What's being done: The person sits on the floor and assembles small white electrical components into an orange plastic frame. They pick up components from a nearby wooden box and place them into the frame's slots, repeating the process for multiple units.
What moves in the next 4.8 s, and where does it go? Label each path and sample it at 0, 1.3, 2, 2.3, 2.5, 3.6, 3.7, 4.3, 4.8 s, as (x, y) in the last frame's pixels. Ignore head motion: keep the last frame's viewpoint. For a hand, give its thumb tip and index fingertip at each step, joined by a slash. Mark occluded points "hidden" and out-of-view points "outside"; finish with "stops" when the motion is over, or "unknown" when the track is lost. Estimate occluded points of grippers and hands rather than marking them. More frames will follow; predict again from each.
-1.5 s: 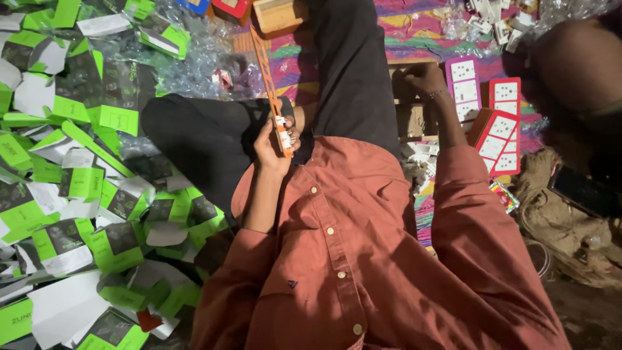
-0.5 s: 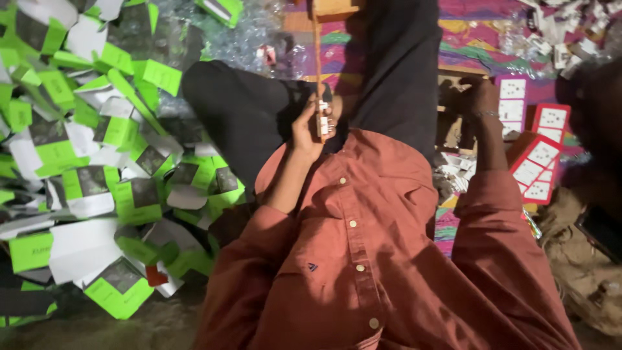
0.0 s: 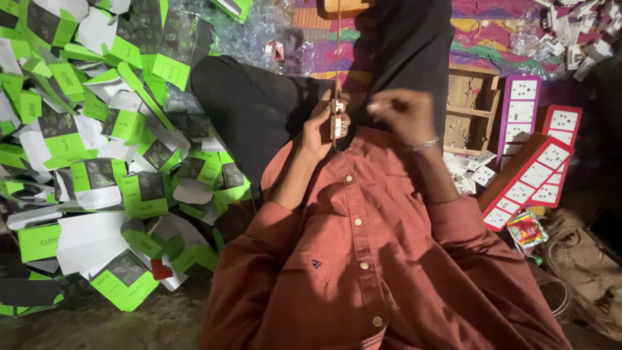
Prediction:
left hand: (330, 104)/(341, 90) (333, 109)/(340, 96) (328, 107)/(333, 95) (328, 106)/(335, 95) (331, 108)/(338, 96) (332, 104)/(336, 105) (336, 113)/(339, 94) stops
right hand: (374, 106)/(375, 101) (344, 104)/(347, 109) (342, 107)/(343, 103) (342, 110)/(342, 105) (344, 108)/(344, 105) (345, 106)/(348, 108) (350, 100)/(352, 108) (346, 103)/(349, 107) (346, 103)/(348, 105)

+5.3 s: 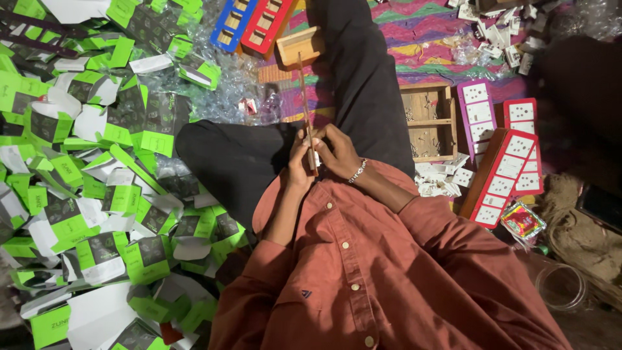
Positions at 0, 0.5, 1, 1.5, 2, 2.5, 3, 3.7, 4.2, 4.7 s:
orange plastic switchboard frame: (307, 113) (315, 114) (310, 121) (328, 113) (358, 124) (350, 122) (346, 126) (363, 128) (367, 128) (372, 127)
white switch module: hidden hidden hidden hidden hidden hidden hidden (453, 172) (337, 155) (344, 149)
left hand: (305, 142)/(307, 131) (310, 143)/(314, 131) (308, 146)/(313, 129) (338, 160)/(303, 123) (343, 161)/(319, 128) (341, 164)/(313, 133) (339, 166)/(313, 131) (347, 167)/(325, 133) (339, 171)/(332, 133) (339, 175)/(336, 138)
right hand: (315, 140)/(317, 140) (323, 134)/(322, 138) (318, 144)/(317, 141) (420, 133)/(424, 129) (420, 138)/(426, 134) (428, 137)/(431, 130) (416, 197)/(429, 178) (450, 171)/(457, 168) (346, 165)/(351, 144) (351, 157)/(344, 134)

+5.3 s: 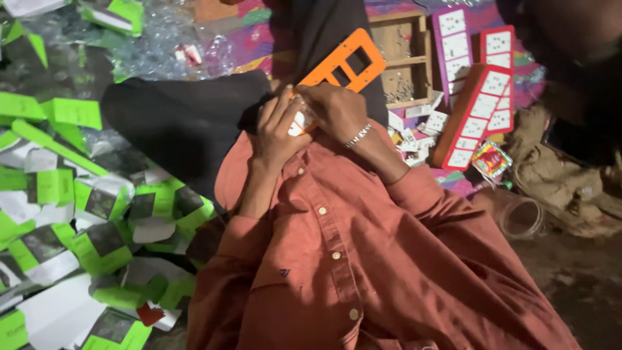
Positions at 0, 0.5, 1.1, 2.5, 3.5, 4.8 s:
orange plastic switchboard frame: (333, 78) (329, 78) (324, 77) (310, 79) (312, 77) (332, 68)
white switch module: (304, 110) (298, 105) (299, 106) (288, 107) (282, 105) (310, 101)
left hand: (305, 131)/(299, 101) (301, 127)/(292, 108) (307, 118)/(300, 98) (301, 121)/(283, 103) (294, 120)/(291, 109) (313, 118)/(299, 99)
right hand: (302, 105)/(298, 88) (298, 105)/(305, 93) (393, 74)/(399, 66) (378, 74)/(381, 70) (306, 98)/(304, 87) (307, 93)/(303, 84)

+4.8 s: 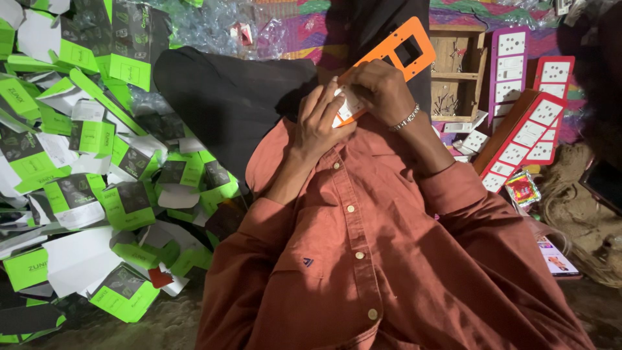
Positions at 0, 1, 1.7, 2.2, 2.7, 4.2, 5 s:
orange plastic switchboard frame: (379, 70) (376, 70) (370, 70) (362, 72) (333, 73) (347, 80) (338, 61)
white switch module: (351, 99) (341, 108) (339, 109) hidden hidden (324, 105) (317, 95)
left hand: (349, 117)/(340, 96) (344, 123)/(332, 105) (340, 120)/(328, 106) (340, 117)/(327, 105) (324, 114)/(309, 97) (330, 121)/(318, 93) (329, 108)/(308, 79)
right hand: (350, 90)/(349, 81) (337, 93)/(333, 80) (329, 87)/(326, 84) (320, 96)/(313, 87) (293, 85)/(294, 80) (315, 91)/(311, 81) (445, 65)/(451, 65)

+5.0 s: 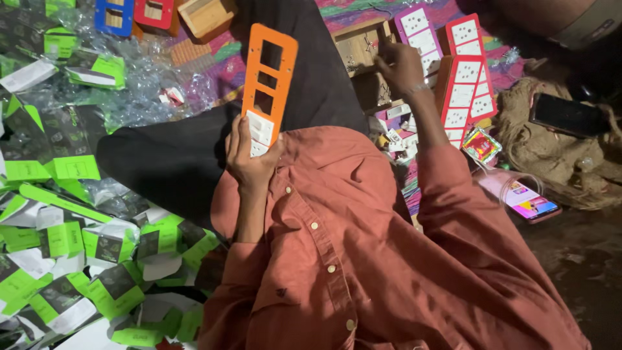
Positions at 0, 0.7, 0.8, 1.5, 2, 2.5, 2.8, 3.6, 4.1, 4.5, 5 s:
orange plastic switchboard frame: (266, 90) (209, 98) (213, 98) (214, 99) (218, 99) (223, 95) (222, 98) (226, 96) (233, 94) (251, 93) (252, 92)
white switch module: (259, 126) (231, 121) (235, 120) (238, 121) (239, 121) (242, 118) (241, 120) (244, 118) (250, 118) (261, 118) (264, 119)
left hand: (276, 134)/(245, 116) (227, 133)/(239, 102) (241, 134)/(249, 104) (245, 137)/(252, 106) (247, 135)/(251, 108) (246, 134)/(251, 107) (246, 134)/(252, 106) (247, 132)/(253, 108) (250, 134)/(257, 103) (256, 132)/(270, 111) (258, 131)/(272, 110)
right hand: (371, 58)/(376, 56) (367, 20)/(368, 22) (368, 25)/(369, 26) (361, 28)/(362, 21) (362, 30)/(364, 23) (352, 31)/(360, 26) (354, 29)/(361, 26) (350, 56)/(354, 54) (352, 33)/(351, 25) (272, 102)/(268, 95) (274, 103)/(269, 100)

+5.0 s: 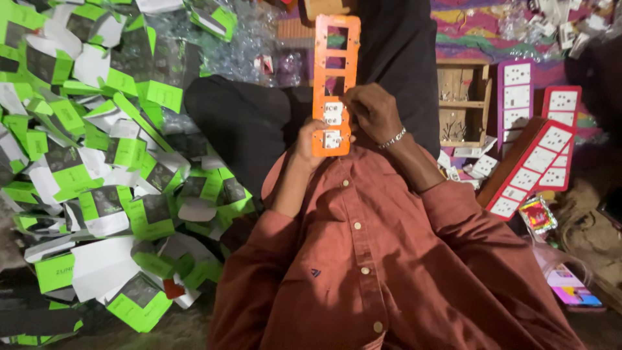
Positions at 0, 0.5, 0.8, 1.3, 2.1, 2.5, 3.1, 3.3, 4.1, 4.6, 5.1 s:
left hand: (324, 123)/(342, 109) (324, 122)/(341, 108) (325, 122)/(342, 111) (323, 123)/(341, 111) (323, 122)/(337, 105) (324, 123)/(335, 107) (319, 121)/(330, 108) stops
right hand: (352, 102)/(349, 98) (346, 105)/(344, 104) (346, 105)/(343, 105) (344, 106)/(342, 101) (339, 110)/(343, 103) (341, 107)/(345, 103) (333, 113)/(339, 104) (331, 113)/(344, 111) (330, 114)/(346, 114) (330, 113)/(345, 113) (329, 112)/(341, 108)

